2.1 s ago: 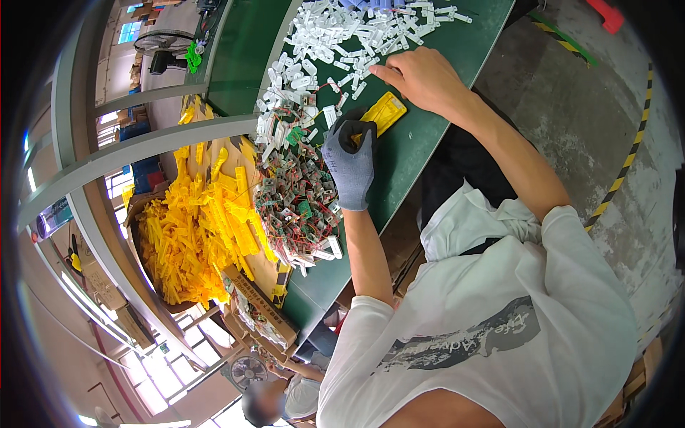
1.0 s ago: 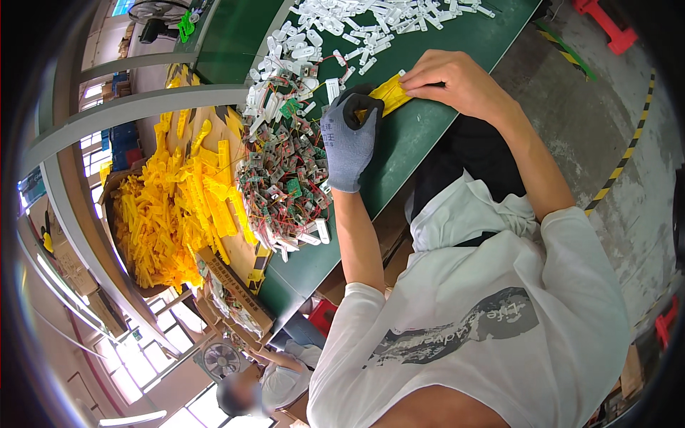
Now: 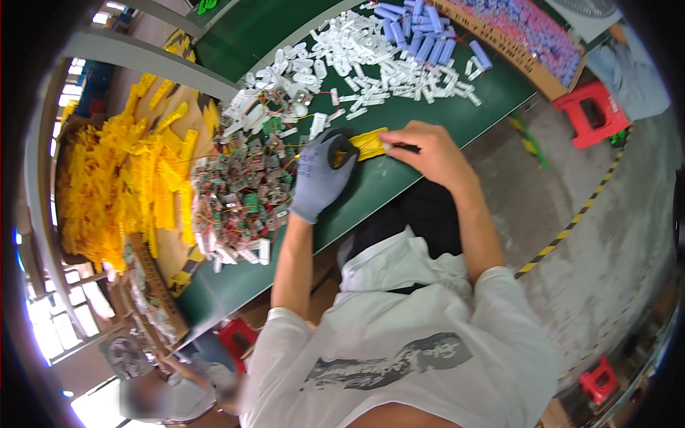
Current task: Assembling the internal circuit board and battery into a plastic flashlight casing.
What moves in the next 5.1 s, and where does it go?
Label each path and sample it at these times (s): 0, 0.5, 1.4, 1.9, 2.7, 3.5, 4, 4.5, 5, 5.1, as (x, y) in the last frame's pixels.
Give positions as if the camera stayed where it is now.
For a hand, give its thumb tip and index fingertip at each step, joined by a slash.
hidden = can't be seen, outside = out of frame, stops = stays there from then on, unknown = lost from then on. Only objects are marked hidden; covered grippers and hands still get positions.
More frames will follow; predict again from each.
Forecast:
yellow flashlight casing: (359, 147) (356, 151) (357, 166) (365, 166) (363, 182) (338, 186) (348, 183) (344, 179) stops
purple battery with wires: hidden hidden hidden hidden (382, 162) (364, 175) (368, 173) (360, 175) stops
left hand: (356, 155)/(349, 150) (358, 156)/(351, 147) (348, 185)/(341, 172) (357, 183)/(349, 170) (357, 188)/(346, 170) (330, 190)/(322, 174) (337, 188)/(334, 174) stops
right hand: (395, 152)/(388, 136) (401, 152)/(393, 147) (410, 149)/(409, 143) (456, 53)/(471, 64) (386, 174)/(391, 155) (380, 177)/(372, 174) (371, 183)/(366, 168) (369, 181)/(363, 171) stops

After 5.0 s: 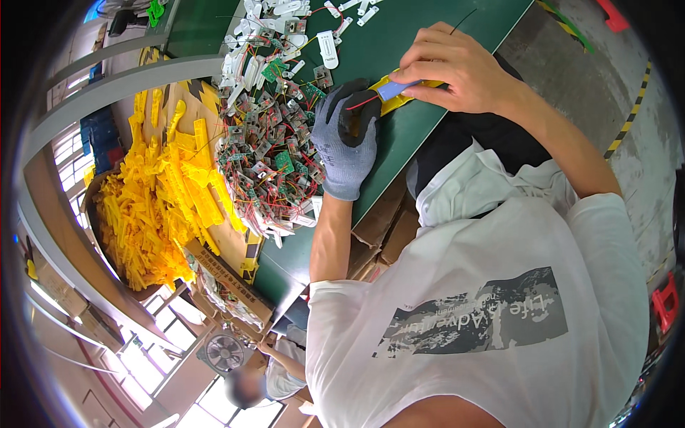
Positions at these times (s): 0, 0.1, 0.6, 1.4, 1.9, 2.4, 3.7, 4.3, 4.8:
yellow flashlight casing: (385, 98) (384, 100) (382, 95) (368, 103) (367, 91) (363, 102) (389, 104) (381, 107) (384, 105)
purple battery with wires: (398, 87) (396, 89) (402, 83) (380, 125) (373, 117) (373, 129) hidden hidden hidden
white plastic switch cover: hidden hidden hidden hidden hidden hidden (417, 77) (401, 81) (392, 85)
left hand: (376, 108)/(369, 97) (374, 109)/(368, 98) (360, 123)/(338, 95) (365, 110)/(326, 72) (353, 75)/(345, 54) (349, 99)/(326, 69) (379, 92)/(376, 74) (378, 89)/(373, 79) (378, 86)/(370, 78)
right hand: (411, 91)/(404, 81) (411, 92)/(404, 83) (415, 99)/(388, 71) (444, 108)/(429, 65) outside (291, 19)/(290, 11) (408, 96)/(413, 86) (402, 104)/(393, 69) (400, 107)/(381, 71)

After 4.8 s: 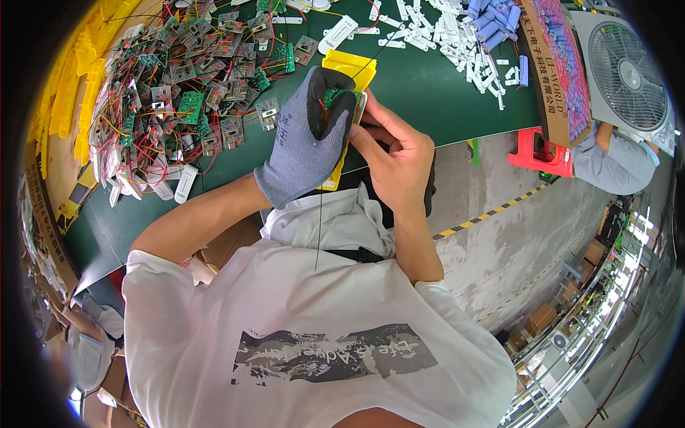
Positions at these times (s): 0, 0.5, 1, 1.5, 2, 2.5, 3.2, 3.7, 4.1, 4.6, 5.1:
yellow flashlight casing: (344, 120) (336, 119) (331, 126) (319, 109) outside hidden hidden hidden hidden hidden hidden
left hand: (349, 99)/(347, 86) (336, 99)/(338, 87) (336, 112)/(339, 96) (330, 86)/(335, 67) unknown
right hand: (348, 130)/(363, 89) (346, 124)/(355, 90) (347, 128)/(353, 97) (351, 125)/(350, 93) (319, 129)/(330, 134) (313, 172)/(318, 164) (334, 121)/(343, 120) (354, 100)/(357, 101) (344, 106)/(351, 108) (397, 96)/(391, 86) (503, 69)/(512, 70)

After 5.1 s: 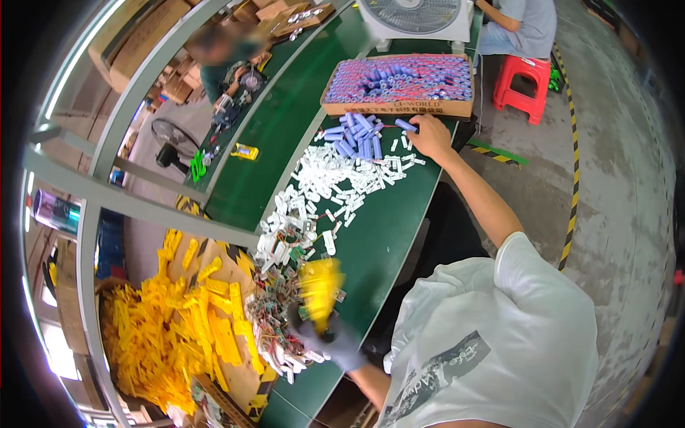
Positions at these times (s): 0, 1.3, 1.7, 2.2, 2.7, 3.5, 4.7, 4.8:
yellow flashlight casing: (319, 293) (446, 306) (360, 290) (207, 274) (209, 258) (226, 247) (191, 287) (197, 276)
green circuit board with wires and white module: hidden (328, 247) (329, 247) (235, 221) (283, 273) (301, 254) (263, 298) (258, 301)
left hand: (318, 320)/(301, 317) (459, 326)/(463, 295) (364, 292)/(368, 279) (218, 269)/(213, 264) (234, 267)/(219, 260) (240, 241)/(235, 230) (210, 275)/(201, 274) (213, 270)/(204, 266)
right hand: (408, 134)/(412, 125) (359, 223)/(353, 212) (335, 250)/(331, 237) (264, 255)/(249, 249) (281, 267)/(261, 273) (277, 238)/(269, 244) (283, 296)/(267, 273) (280, 300)/(256, 277)

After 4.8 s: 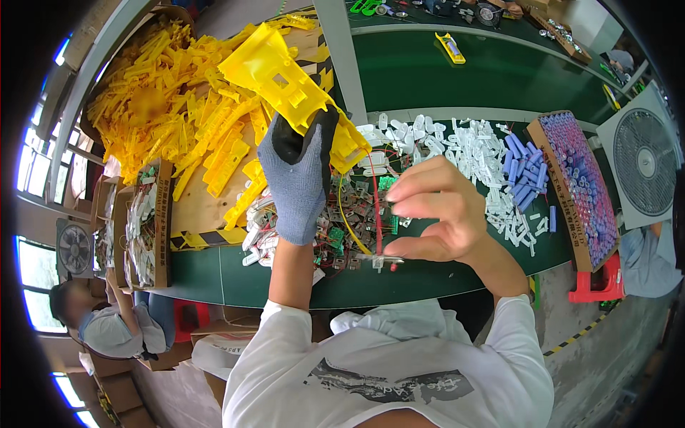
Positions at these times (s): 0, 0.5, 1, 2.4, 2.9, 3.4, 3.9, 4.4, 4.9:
yellow flashlight casing: (295, 98) (263, 116) (204, 133) (404, 163) (408, 167) (389, 151) (379, 149) (379, 151) (370, 148)
green circuit board with wires and white module: (381, 259) (365, 227) (383, 213) (437, 146) (437, 151) (416, 136) (401, 137) (399, 128) (381, 129)
left hand: (325, 117)/(315, 97) (288, 119)/(277, 94) (217, 123)/(215, 94) (393, 161)/(401, 130) (394, 156)/(408, 139) (383, 143)/(390, 136) (367, 150)/(359, 127) (366, 138)/(365, 114) (370, 135)/(360, 118)
right hand: (377, 255)/(393, 214) (380, 206)/(374, 200) (379, 236)/(364, 162) (435, 138)/(446, 152) (433, 141)/(444, 156) (427, 138)/(426, 145) (410, 139)/(415, 147) (410, 132)/(413, 144) (395, 138)/(395, 145)

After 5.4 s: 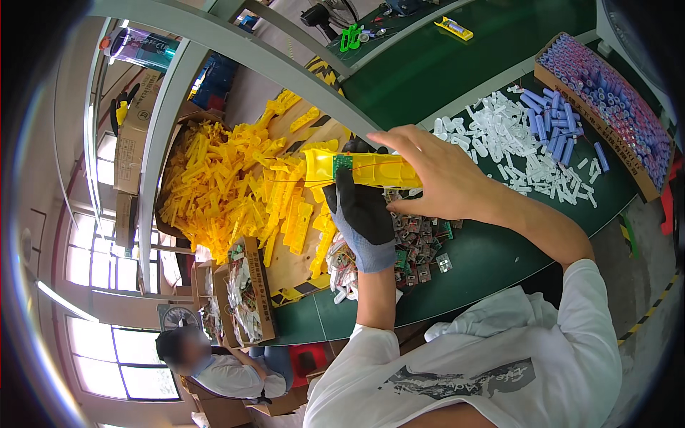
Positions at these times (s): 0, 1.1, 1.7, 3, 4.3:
yellow flashlight casing: (364, 170) (429, 189) (506, 257) stops
small white plastic insert: hidden hidden hidden (567, 226) (536, 256)
left hand: (338, 172)/(341, 150) (414, 205)/(408, 195) (490, 273)/(489, 262) (493, 269)/(491, 258) (494, 276)/(491, 257)
right hand: (395, 194)/(383, 140) (465, 199)/(434, 166) (532, 259)/(529, 235) (564, 237)/(570, 225) (542, 262)/(541, 253)

